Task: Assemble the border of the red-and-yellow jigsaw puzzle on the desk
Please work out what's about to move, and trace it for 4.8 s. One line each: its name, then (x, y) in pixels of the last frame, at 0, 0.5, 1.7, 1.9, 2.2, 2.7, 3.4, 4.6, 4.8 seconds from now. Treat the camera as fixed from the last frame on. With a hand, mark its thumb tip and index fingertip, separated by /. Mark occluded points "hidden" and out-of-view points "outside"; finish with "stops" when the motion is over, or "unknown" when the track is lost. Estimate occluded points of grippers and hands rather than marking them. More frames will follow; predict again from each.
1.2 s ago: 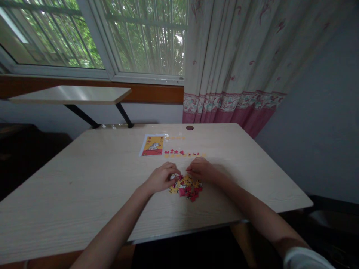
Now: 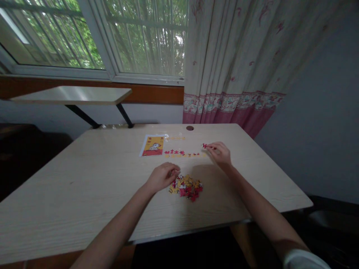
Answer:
red-and-white puzzle piece: (204, 146) (204, 146) (169, 135) stops
white puzzle piece with red and black marks: hidden hidden hidden hidden hidden hidden (178, 176) (195, 152) (194, 153)
right hand: (207, 148)/(206, 148) (208, 148)/(207, 148) (171, 135)/(173, 135) (171, 135)/(172, 135) (172, 136)/(173, 135) (185, 138)/(185, 137) (188, 162)/(187, 164) (199, 153)/(198, 154) (198, 154)/(197, 154)

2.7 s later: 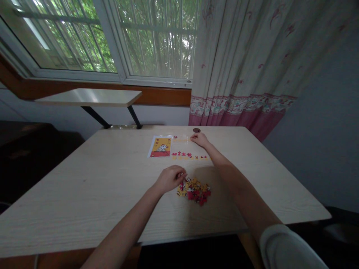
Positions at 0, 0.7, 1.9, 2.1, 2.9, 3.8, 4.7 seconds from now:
white puzzle piece with red and black marks: hidden (186, 178) (203, 154) (202, 156) (196, 148) (180, 137) (180, 137)
right hand: (191, 140)/(191, 139) (195, 165)/(194, 166) (206, 156)/(206, 156) (205, 156)/(205, 157) (200, 150)/(200, 150) (183, 137)/(184, 137) (195, 175)/(194, 175)

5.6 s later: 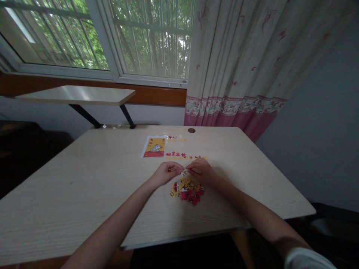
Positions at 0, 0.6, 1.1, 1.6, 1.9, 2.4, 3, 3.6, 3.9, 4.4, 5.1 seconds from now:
white-and-black puzzle piece: (185, 173) (195, 154) (196, 154) (195, 145) (191, 138) stops
yellow puzzle piece: hidden hidden hidden hidden hidden hidden hidden hidden (186, 177) (185, 171) (198, 153)
left hand: (183, 172)/(182, 171) (181, 171)/(182, 170) (180, 175)/(180, 175) (179, 175)/(180, 174) (179, 175)/(180, 175) (179, 175)/(179, 176) (180, 175)/(180, 177) (181, 178)/(182, 179) (185, 179)/(185, 178) (183, 172)/(182, 173) (180, 174)/(181, 175)
right hand: (189, 170)/(187, 171) (199, 155)/(198, 156) (200, 154)/(199, 155) (197, 145)/(197, 145) (193, 139)/(193, 139) (191, 140)/(192, 140) (191, 166)/(188, 165) (192, 181)/(190, 179) (190, 174)/(189, 175) (188, 171)/(189, 171) (202, 153)/(201, 153)

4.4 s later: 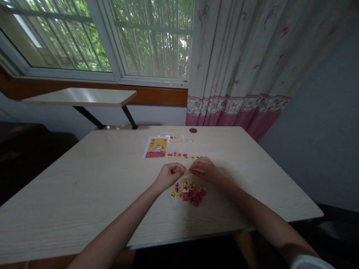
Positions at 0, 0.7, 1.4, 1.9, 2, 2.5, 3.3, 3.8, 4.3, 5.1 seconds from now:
yellow puzzle piece: (187, 172) (199, 153) (214, 158) stops
yellow puzzle piece with small dark mark: hidden hidden hidden hidden hidden hidden (189, 175) (191, 171) (192, 169) (167, 164)
left hand: (185, 172)/(184, 174) (182, 174)/(182, 176) (181, 175)/(181, 176) (182, 175)/(182, 177) (181, 175)/(181, 177) (182, 179)/(186, 180) (188, 176)/(187, 176) (192, 175)/(190, 170) (190, 174)/(190, 168) (166, 167)/(167, 164)
right hand: (190, 172)/(190, 172) (203, 153)/(203, 153) (217, 158)/(217, 159) (218, 158)/(217, 157) (218, 157)/(217, 156) (195, 181)/(191, 178) (194, 178)/(191, 176) (193, 175)/(193, 171) (195, 173)/(194, 169) (193, 179)/(189, 178)

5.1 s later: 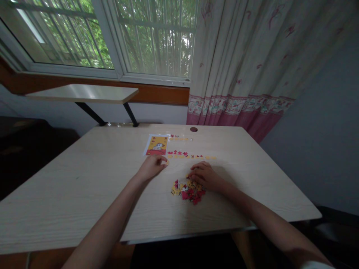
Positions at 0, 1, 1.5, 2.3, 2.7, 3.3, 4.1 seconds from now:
yellow puzzle piece with red spot: hidden (193, 175) (194, 166) (191, 170) (191, 168) (187, 163) (176, 162)
left hand: (166, 165)/(167, 162) (171, 163)/(172, 161) (187, 175)/(190, 176) (187, 172)/(188, 173) (188, 170)/(188, 169) (182, 165)/(183, 165) (173, 162)/(173, 163)
right hand: (193, 177)/(189, 177) (193, 176)/(193, 173) (196, 168)/(193, 165) (194, 171)/(194, 170) (195, 168)/(194, 168) (195, 169)/(193, 168) (192, 182)/(189, 180)

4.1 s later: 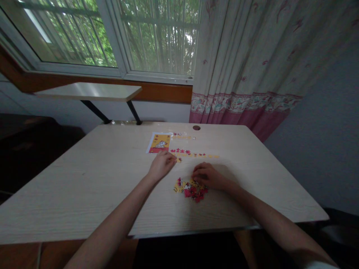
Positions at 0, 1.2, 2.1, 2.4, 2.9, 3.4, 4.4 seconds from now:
yellow puzzle piece with black-and-white marks: hidden hidden hidden hidden (193, 176) (193, 167) (207, 151)
left hand: (175, 160)/(176, 160) (169, 161)/(171, 160) (180, 162)/(181, 163) (189, 173)/(190, 175) (192, 179)/(192, 179) (190, 168)/(190, 171) (178, 173)/(178, 175)
right hand: (195, 180)/(192, 178) (196, 179)/(192, 178) (195, 184)/(191, 181) (195, 181)/(193, 181) (196, 175)/(195, 174) (198, 168)/(199, 170) (211, 153)/(210, 153)

